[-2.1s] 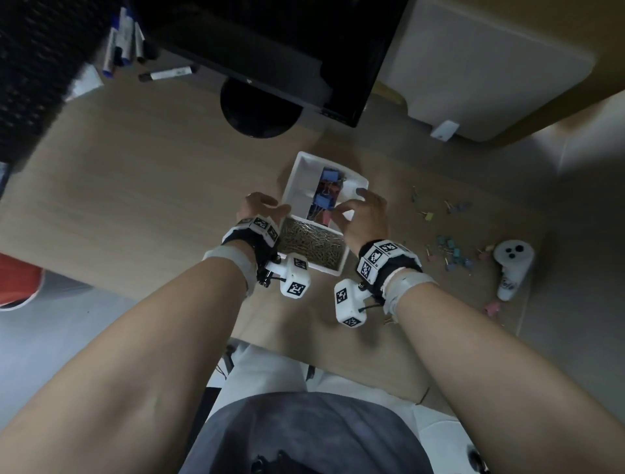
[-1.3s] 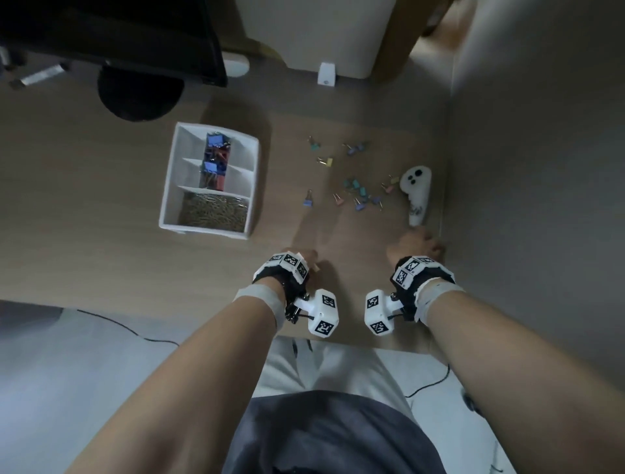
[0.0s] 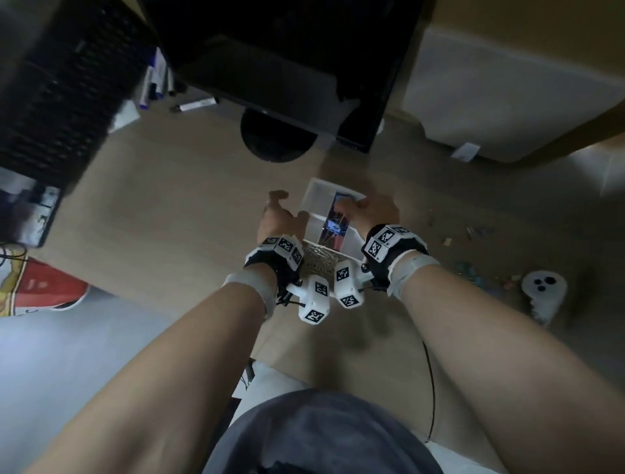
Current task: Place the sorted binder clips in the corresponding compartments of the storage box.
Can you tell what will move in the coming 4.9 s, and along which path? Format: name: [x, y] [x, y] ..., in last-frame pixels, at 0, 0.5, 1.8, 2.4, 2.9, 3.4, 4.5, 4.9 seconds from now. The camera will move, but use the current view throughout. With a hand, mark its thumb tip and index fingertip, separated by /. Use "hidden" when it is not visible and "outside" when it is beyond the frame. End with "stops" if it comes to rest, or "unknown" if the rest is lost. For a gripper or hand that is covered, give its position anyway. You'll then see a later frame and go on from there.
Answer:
large pink binder clip: [401, 224] [367, 194] stops
bunch of small colored binder clips: [469, 271] [469, 271] [443, 251] [453, 266] [456, 276] [446, 262] [430, 279] [427, 259]
left hand: [301, 213]/[288, 198] [304, 218]/[306, 215] [454, 250]/[449, 234] [439, 257]/[432, 239] [421, 272]/[412, 249] [424, 274]/[424, 260] [407, 255]/[412, 250] [358, 224]/[357, 208]
right hand: [339, 197]/[348, 223] [381, 223]/[382, 225] [465, 265]/[462, 243] [478, 282]/[499, 274] [482, 307]/[509, 298] [458, 274]/[470, 269] [437, 273]/[432, 267] [421, 260]/[415, 261]

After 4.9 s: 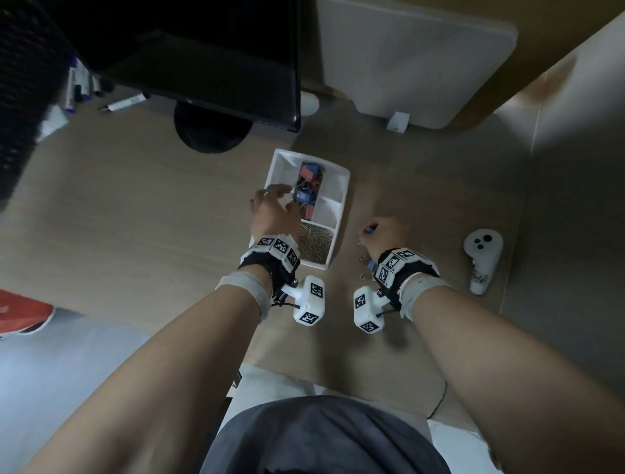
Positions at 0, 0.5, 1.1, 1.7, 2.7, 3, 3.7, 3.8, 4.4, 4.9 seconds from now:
bunch of small colored binder clips: [369, 231] [371, 230] [363, 240] [347, 240] [317, 207] [318, 205] [313, 209] stops
left hand: [291, 204]/[291, 188] [271, 224]/[262, 197] [272, 227]/[260, 198] [287, 224]/[262, 197] [286, 230]/[262, 198] [285, 229]/[264, 198] [285, 230]/[262, 198] [285, 228]/[262, 198] [284, 229]/[262, 199] [274, 225]/[257, 193]
right hand: [363, 232]/[358, 234] [367, 220]/[376, 221] [350, 253]/[363, 242] [346, 254]/[347, 243] [338, 202]/[335, 200] [337, 200]/[340, 194] [338, 217]/[333, 216] [358, 218]/[367, 215] [341, 276]/[351, 264] [329, 250]/[341, 247]

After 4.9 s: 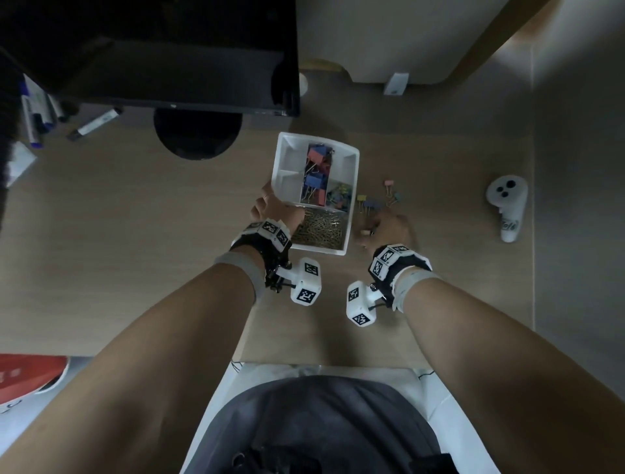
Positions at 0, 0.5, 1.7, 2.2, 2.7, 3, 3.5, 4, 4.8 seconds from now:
right hand: [356, 233]/[367, 226] [354, 210]/[356, 205] [363, 203]/[362, 195] [352, 201]/[360, 197] [357, 209]/[358, 206] [340, 179]/[338, 181] [352, 214]/[353, 191] [359, 203]/[367, 201] [360, 198]/[364, 192]

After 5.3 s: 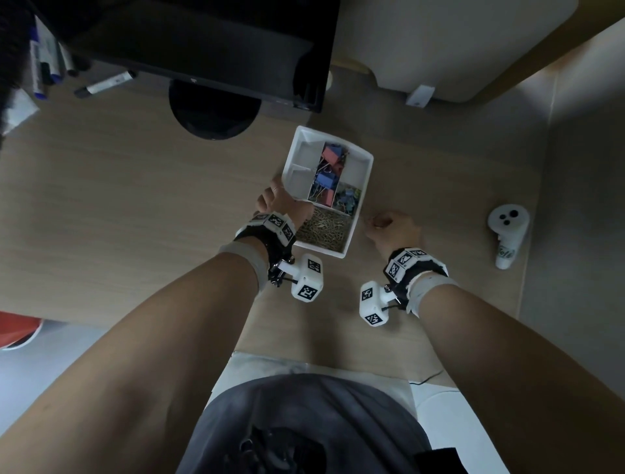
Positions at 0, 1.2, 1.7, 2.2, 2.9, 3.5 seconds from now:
right hand: [365, 221]/[371, 228] [340, 230]/[346, 228] [328, 230]/[337, 230] [337, 225]/[341, 224] [331, 232]/[335, 224] [345, 201]/[344, 194]

